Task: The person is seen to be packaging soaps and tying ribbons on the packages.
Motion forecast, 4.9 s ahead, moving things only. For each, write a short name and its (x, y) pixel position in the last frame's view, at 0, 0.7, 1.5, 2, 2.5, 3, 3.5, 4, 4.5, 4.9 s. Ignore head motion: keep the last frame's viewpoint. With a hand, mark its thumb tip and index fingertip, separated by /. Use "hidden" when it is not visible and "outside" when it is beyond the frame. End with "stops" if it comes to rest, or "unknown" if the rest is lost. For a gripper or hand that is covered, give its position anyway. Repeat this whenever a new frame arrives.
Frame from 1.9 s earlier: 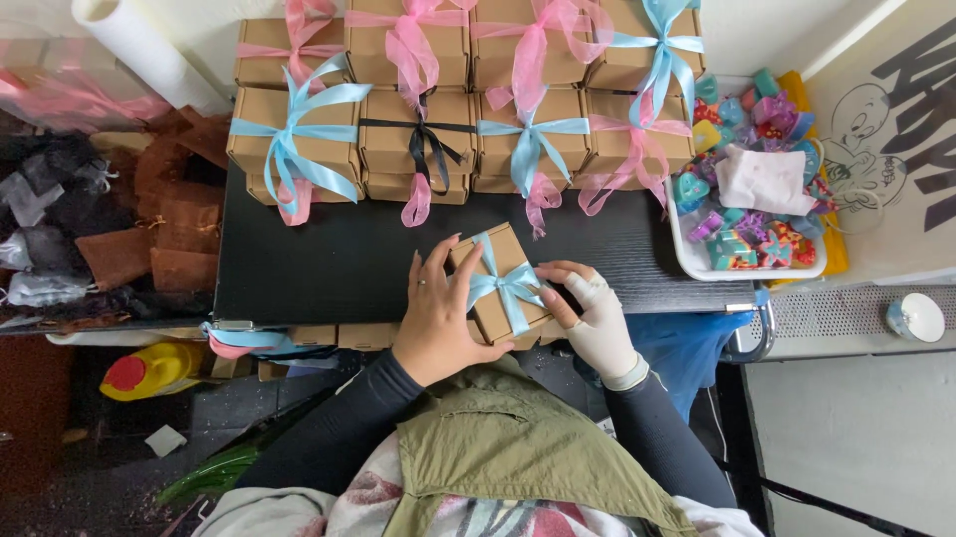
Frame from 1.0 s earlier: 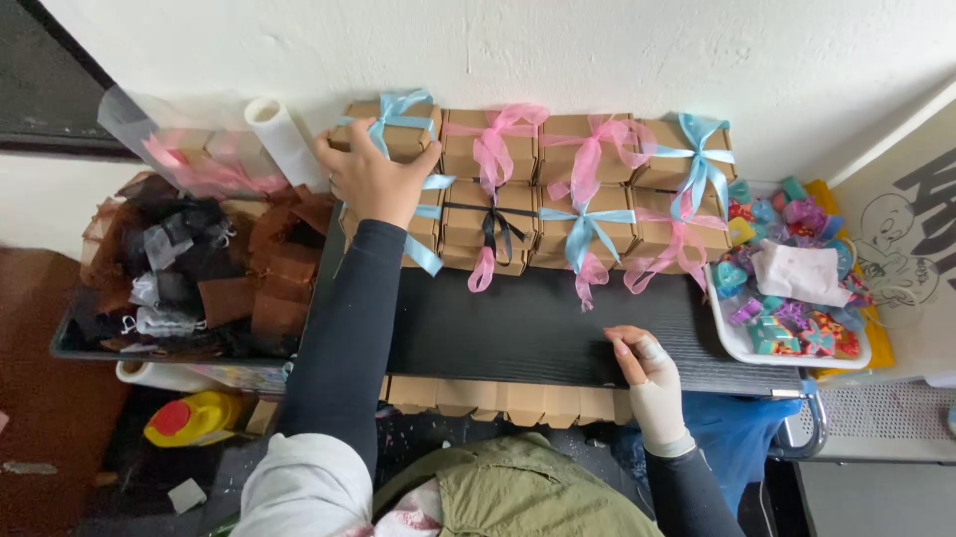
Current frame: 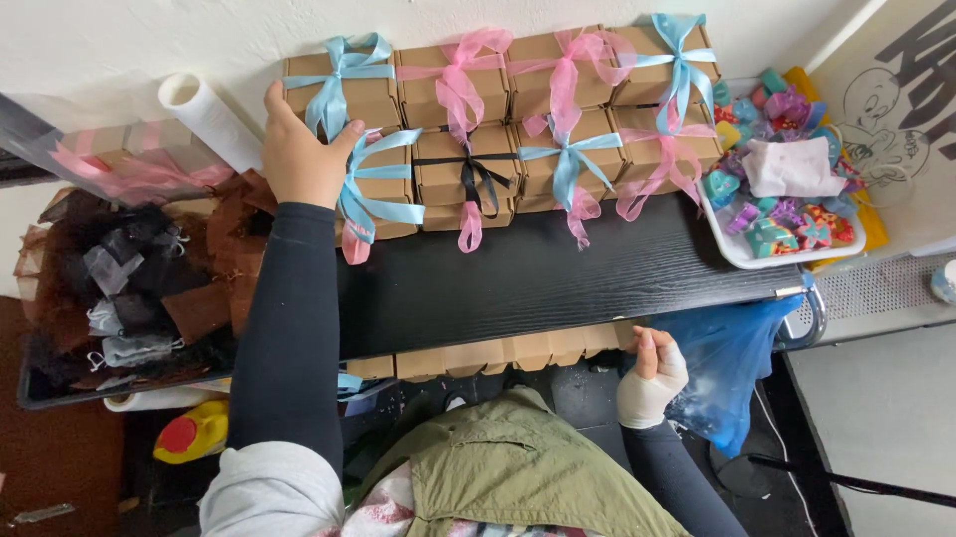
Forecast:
cardboard gift box with blue ribbon: (341, 90) (354, 113) stops
plain cardboard box with hinged lid: hidden hidden hidden (521, 376) (606, 381) (548, 252) (571, 245) stops
blue plastic bag: (724, 365) (724, 365) (724, 365) (724, 365) (724, 365) (724, 365) (724, 365) (833, 338) (838, 331) (871, 342)
left hand: (360, 126)/(272, 80) (436, 308)/(418, 290) (435, 292)/(423, 283) (432, 293)/(422, 283) (562, 418)/(563, 399) (513, 279)/(519, 251) (578, 370)/(588, 369) (630, 381)/(630, 371) (624, 374)/(639, 348) (643, 395)/(644, 345)
right hand: (646, 335)/(637, 331) (573, 345)/(575, 335) (495, 350)/(489, 346) (563, 354)/(539, 351) (642, 365)/(602, 363) (704, 334)/(715, 345) (687, 355)/(683, 366) (660, 333)/(642, 337) (636, 386)/(625, 378) (641, 375)/(656, 359)

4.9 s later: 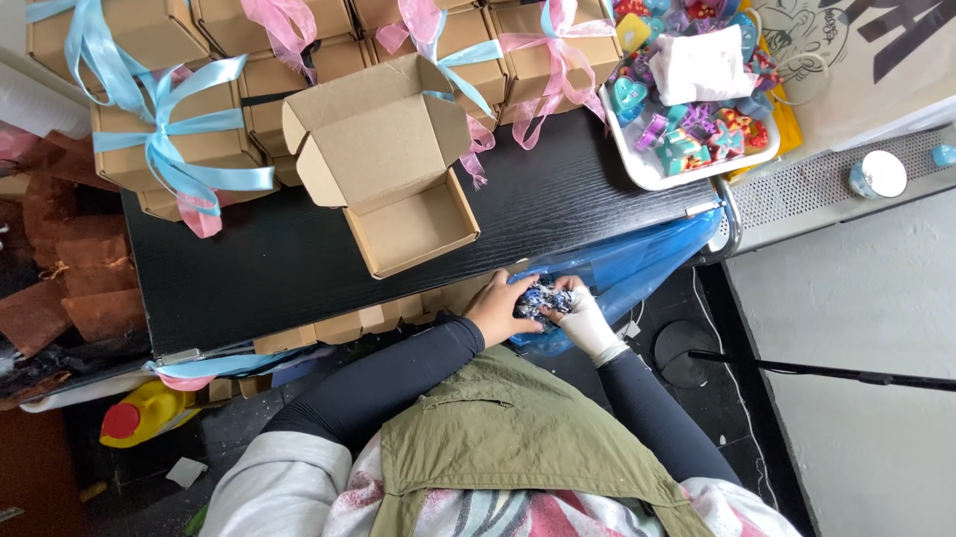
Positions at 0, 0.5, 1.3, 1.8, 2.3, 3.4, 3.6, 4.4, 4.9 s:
clump of blue, black and white shredded paper: (545, 300) (547, 301) (645, 273) (612, 281) (602, 292) (576, 321) (573, 316) (429, 371) (418, 316)
blue plastic bag: (612, 276) (614, 276) (594, 287) (594, 279) (594, 281) (615, 280) (629, 277) (500, 363) (500, 363)
left hand: (537, 332)/(537, 277) (523, 315)/(520, 298) (535, 326)/(526, 280) (537, 313)/(535, 301) (546, 312)/(529, 311) (538, 333)/(546, 316) (550, 332)/(558, 329) (416, 270)/(452, 239) (376, 271)/(427, 255)
right hand: (539, 309)/(554, 290) (567, 299)/(566, 285) (678, 260)/(652, 264) (583, 271)/(580, 280) (623, 294)/(607, 277) (584, 349)/(561, 314) (669, 327)/(577, 319) (399, 419)/(384, 323) (407, 308)/(400, 258)

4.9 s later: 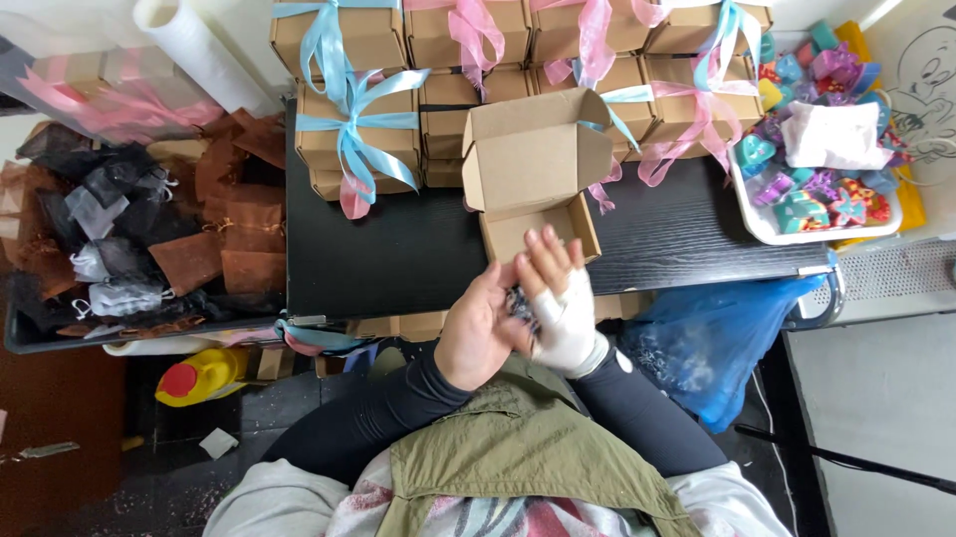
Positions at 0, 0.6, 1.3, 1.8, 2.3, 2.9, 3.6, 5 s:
clump of blue, black and white shredded paper: (521, 309) (532, 298) (525, 258) (515, 247) (510, 261) (518, 265) (521, 260) (510, 261)
left hand: (491, 261)/(537, 256) (523, 258)/(546, 267) (549, 300)/(552, 263) (529, 327)/(505, 291) (512, 308)/(495, 268) (508, 307)/(492, 271) (512, 312)/(493, 281) (511, 303)/(483, 276)
right hand: (512, 299)/(519, 252) (522, 329)/(547, 223) (549, 310)/(565, 286) (521, 322)/(521, 266) (531, 334)/(527, 258) (537, 332)/(539, 261) (541, 312)/(550, 268) (512, 332)/(509, 272)

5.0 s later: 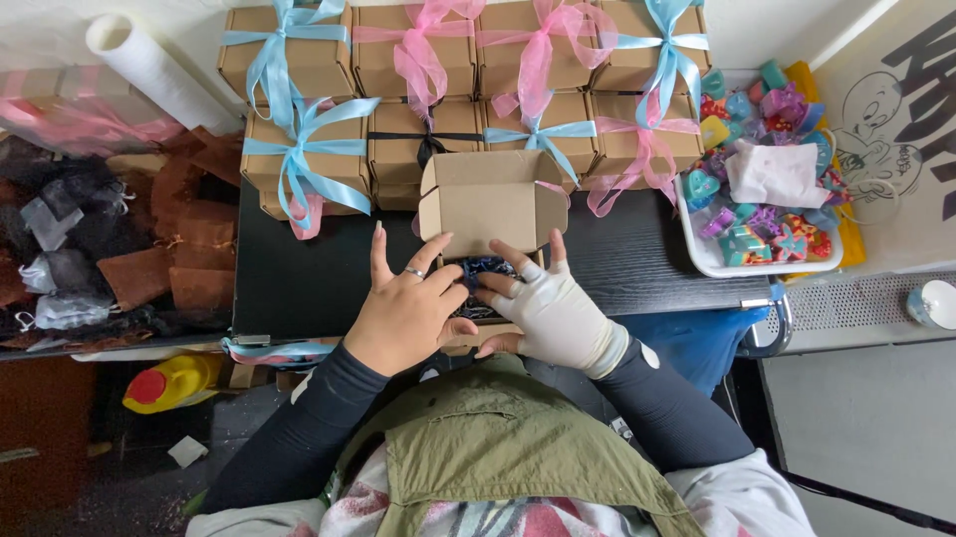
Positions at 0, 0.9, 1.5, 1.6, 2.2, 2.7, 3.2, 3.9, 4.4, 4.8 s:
clump of blue, black and white shredded paper: (481, 282) (474, 286) (487, 286) (487, 287) (502, 277) stops
white wiping cloth: (774, 173) (774, 173) (774, 173) (774, 173) (770, 175) (861, 183) (752, 233) (816, 236) (583, 285) (592, 280)
red and teal butterfly soap: hidden hidden hidden hidden hidden (748, 244) (758, 242) (772, 238) (569, 330) (534, 317)
left hand: (480, 325)/(454, 297) (468, 332)/(454, 319) (475, 323)/(468, 318) (475, 326)/(469, 320) (495, 339)/(485, 286) (497, 336)/(485, 283) (497, 329)/(491, 284) (492, 325)/(490, 286) (543, 341)/(575, 303) (512, 338)/(519, 276)
right hand: (482, 353)/(480, 292) (496, 343)/(497, 275) (491, 333)/(506, 271) (497, 331)/(516, 270) (771, 209)/(769, 178) (845, 199)/(842, 200) (731, 251)/(758, 236) (769, 250)/(792, 250) (577, 302)/(551, 302) (616, 268)/(587, 249)

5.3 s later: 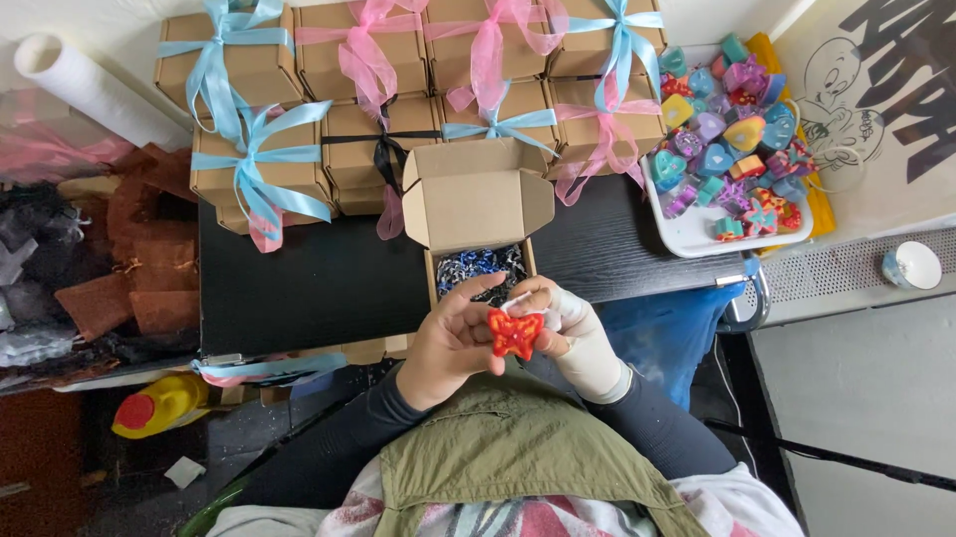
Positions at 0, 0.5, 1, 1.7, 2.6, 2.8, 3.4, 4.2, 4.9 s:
white wiping cloth: (532, 307) (547, 314) (545, 323) (528, 322) (535, 328) (526, 345) (539, 346) (537, 361) (526, 349)
red and teal butterfly soap: (514, 333) (506, 331) (504, 332) (495, 330) (487, 319) (484, 326) (491, 336) (487, 337) (490, 316)
left hand: (497, 364)/(500, 287) (524, 372)/(508, 289) (526, 373)/(508, 287) (523, 372)/(501, 305) (507, 355)/(479, 293) (504, 373)/(480, 301) (518, 382)/(488, 304) (510, 390)/(483, 305) (490, 357)/(483, 306)
right hand: (541, 342)/(515, 315) (525, 324)/(517, 301) (530, 357)/(536, 339) (516, 333)/(530, 311) (537, 350)/(525, 317) (524, 361)/(509, 347) (516, 362)/(532, 344) (526, 371)/(538, 358) (500, 348)/(516, 339)

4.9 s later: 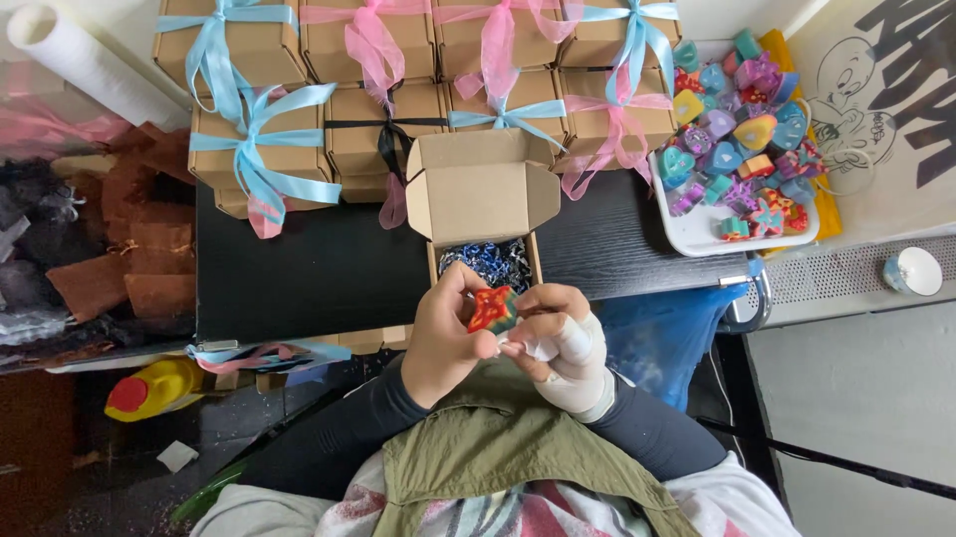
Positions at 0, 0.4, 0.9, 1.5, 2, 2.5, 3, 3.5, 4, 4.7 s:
white wiping cloth: (530, 345) (532, 319) (710, 216) (756, 166) (558, 314) (505, 321) (533, 316) (519, 296) (538, 380) (669, 227)
red and teal butterfly soap: (493, 310) (497, 315) (385, 276) stops
teal heart soap: (677, 164) (677, 164) (677, 164) (715, 167) (532, 350) (518, 359) (492, 336) (498, 359) (515, 357) (370, 309)
left hand: (493, 352)/(485, 300) (525, 357)/(490, 300) (401, 297)/(376, 246) (409, 297)/(388, 233) (530, 370)/(550, 308) (512, 372)/(508, 270) (513, 361)/(515, 291) (508, 388)/(508, 313) (516, 393)/(529, 333) (397, 324)/(378, 280)
right hand: (502, 342)/(519, 334) (535, 316)/(546, 312) (684, 198)/(713, 165) (700, 185)/(725, 153) (549, 368)/(526, 331) (518, 382)/(503, 324) (512, 348)/(531, 318) (542, 315)/(519, 287) (541, 355)/(497, 339) (663, 246)/(695, 226)

